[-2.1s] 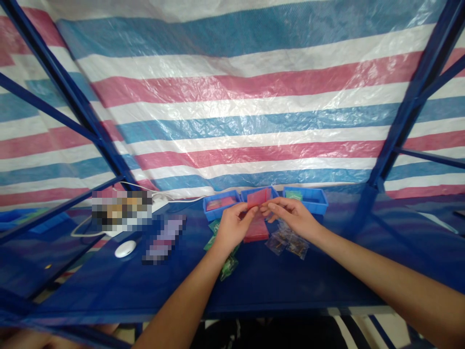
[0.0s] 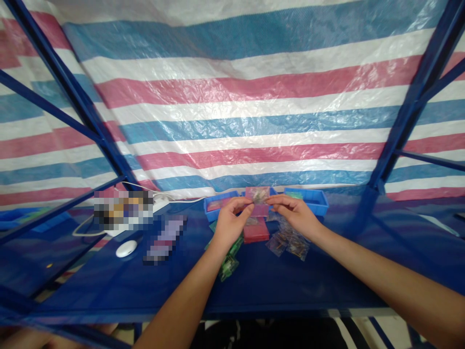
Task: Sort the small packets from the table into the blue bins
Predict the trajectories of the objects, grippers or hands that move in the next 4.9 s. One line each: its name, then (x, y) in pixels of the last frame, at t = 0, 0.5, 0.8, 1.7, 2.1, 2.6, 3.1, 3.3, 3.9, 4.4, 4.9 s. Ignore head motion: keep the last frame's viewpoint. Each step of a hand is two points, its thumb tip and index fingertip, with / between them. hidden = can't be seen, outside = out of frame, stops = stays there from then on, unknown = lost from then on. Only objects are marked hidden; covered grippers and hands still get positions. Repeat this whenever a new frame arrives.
pink plastic packet: (258, 202) (228, 197) (228, 200) (226, 200) (227, 199) (226, 199) (219, 202) stops
packet of green parts: hidden hidden hidden hidden hidden hidden hidden hidden hidden (234, 224) (245, 207)
left hand: (251, 206)/(252, 203) (224, 197)/(229, 191) (223, 202)/(231, 200) (228, 204)/(230, 201) (230, 202)/(231, 202) (237, 208)/(236, 202) (241, 209)/(243, 208) (245, 218)/(244, 219) (248, 223)/(240, 226) (243, 216)/(238, 224) (248, 209)/(251, 207)
right hand: (275, 206)/(267, 202) (273, 207)/(268, 205) (271, 210)/(267, 208) (269, 214)/(265, 214) (268, 216)/(265, 216) (267, 217)/(264, 219) (267, 217)/(264, 220) (267, 218)/(264, 221) (267, 220)/(264, 223) (267, 220)/(264, 224) (266, 220)/(262, 210)

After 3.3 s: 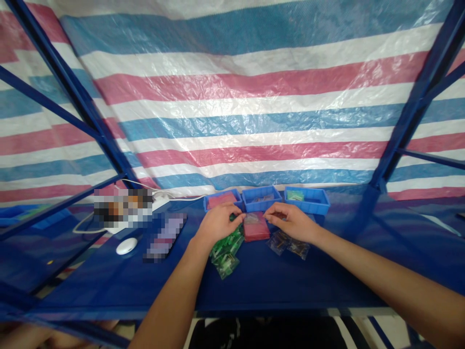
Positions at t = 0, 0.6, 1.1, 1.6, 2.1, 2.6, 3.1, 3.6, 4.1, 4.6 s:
packet of green parts: hidden hidden (234, 222) (246, 206) (263, 208) stops
left hand: (245, 216)/(244, 217) (248, 222)/(240, 224) (243, 214)/(238, 222) (249, 208)/(251, 206) (265, 214)/(262, 202) (263, 215)/(260, 203) (263, 215)/(258, 204) stops
right hand: (268, 217)/(264, 220) (267, 219)/(265, 222) (268, 219)/(265, 222) (266, 218)/(262, 208) (266, 219)/(265, 218) (265, 219)/(267, 217) (265, 219)/(267, 218) (265, 217)/(268, 215) (266, 216)/(267, 217) (267, 214)/(270, 218)

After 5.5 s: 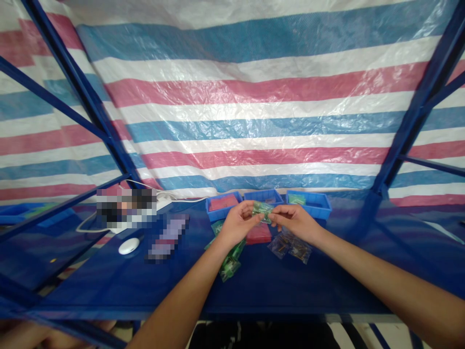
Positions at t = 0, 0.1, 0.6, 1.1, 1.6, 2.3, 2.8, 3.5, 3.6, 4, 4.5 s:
packet of green parts: (262, 210) (262, 210) (265, 206) (268, 206) (264, 210) (266, 211) (267, 212) (265, 210) (263, 209) (267, 213) (298, 190)
left hand: (265, 217)/(262, 208) (266, 218)/(262, 209) (263, 213)/(260, 203) (269, 218)/(272, 210) (265, 216)/(259, 203) (264, 213)/(259, 204) (268, 219)/(263, 207) (272, 222)/(271, 206) (268, 218)/(268, 207) (268, 218)/(264, 205) (257, 206)/(254, 198)
right hand: (271, 218)/(269, 222) (269, 220)/(269, 223) (269, 216)/(274, 220) (269, 220)/(271, 215) (272, 212)/(271, 198) (273, 213)/(270, 207) (271, 216)/(270, 213) (270, 217)/(268, 214) (271, 214)/(266, 212) (271, 219)/(268, 213) (302, 186)/(300, 178)

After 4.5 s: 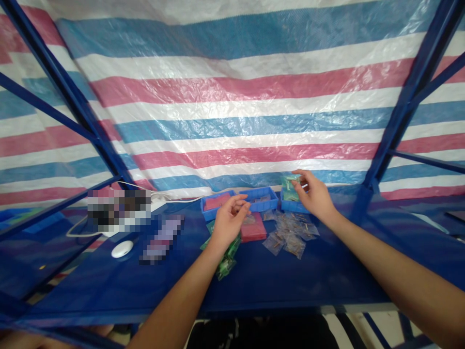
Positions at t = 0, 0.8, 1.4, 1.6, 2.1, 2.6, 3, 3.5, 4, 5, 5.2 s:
left hand: (250, 205)/(248, 197) (242, 207)/(243, 199) (263, 242)/(259, 222) (264, 239)/(262, 226) (257, 228)/(260, 227) (257, 225)/(261, 224) (260, 221)/(263, 212) (261, 219)/(264, 220) (260, 221)/(262, 222) (263, 218)/(265, 220) (261, 216)/(262, 218)
right hand: (294, 184)/(293, 176) (306, 186)/(311, 190) (282, 200)/(285, 206) (273, 215)/(272, 217) (274, 224)/(267, 223) (273, 219)/(266, 219) (269, 214)/(263, 214) (266, 217)/(262, 211) (264, 219)/(261, 213) (265, 219)/(266, 212) (264, 218)/(265, 214)

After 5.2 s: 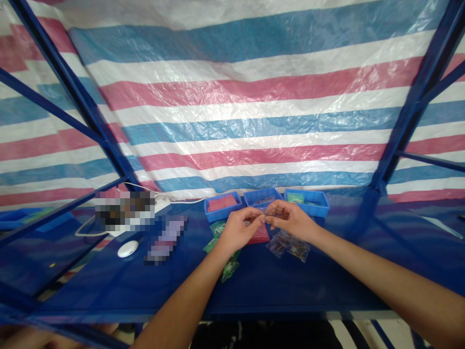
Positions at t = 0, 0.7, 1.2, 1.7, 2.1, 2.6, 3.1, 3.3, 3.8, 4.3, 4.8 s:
clear packet of brown parts: (265, 214) (264, 214) (263, 213) (265, 216) (264, 213) (263, 212) (264, 209) (263, 209) (265, 211) (264, 208) (267, 200)
right hand: (268, 220)/(269, 216) (270, 215)/(268, 214) (271, 214)/(265, 213) (267, 216)/(268, 214) (268, 218)/(266, 212) (270, 218)/(267, 216) (273, 215)/(267, 216) (273, 216)/(264, 217) (270, 214)/(265, 211) (266, 222)/(264, 220) (275, 212)/(269, 196)

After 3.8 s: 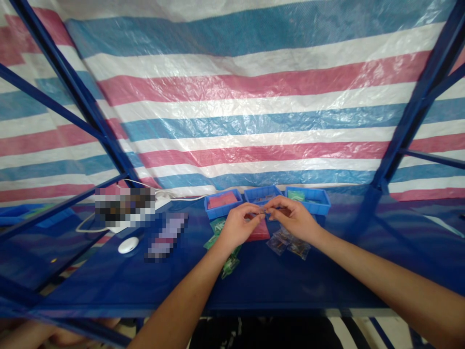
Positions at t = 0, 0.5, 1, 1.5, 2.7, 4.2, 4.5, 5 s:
clear packet of brown parts: (265, 208) (264, 206) (267, 198) (264, 198) hidden hidden hidden hidden
left hand: (265, 216)/(267, 215) (263, 214)/(263, 212) (263, 218)/(264, 215) (259, 216)/(261, 215) (266, 218)/(270, 219) (268, 227)/(270, 226) (269, 223)/(271, 224) (269, 223)/(272, 223)
right hand: (271, 211)/(265, 208) (267, 219)/(265, 218) (275, 210)/(269, 194) (275, 225)/(264, 222) (270, 213)/(266, 205) (274, 224)/(267, 217) (272, 222)/(269, 215) (270, 220)/(268, 212)

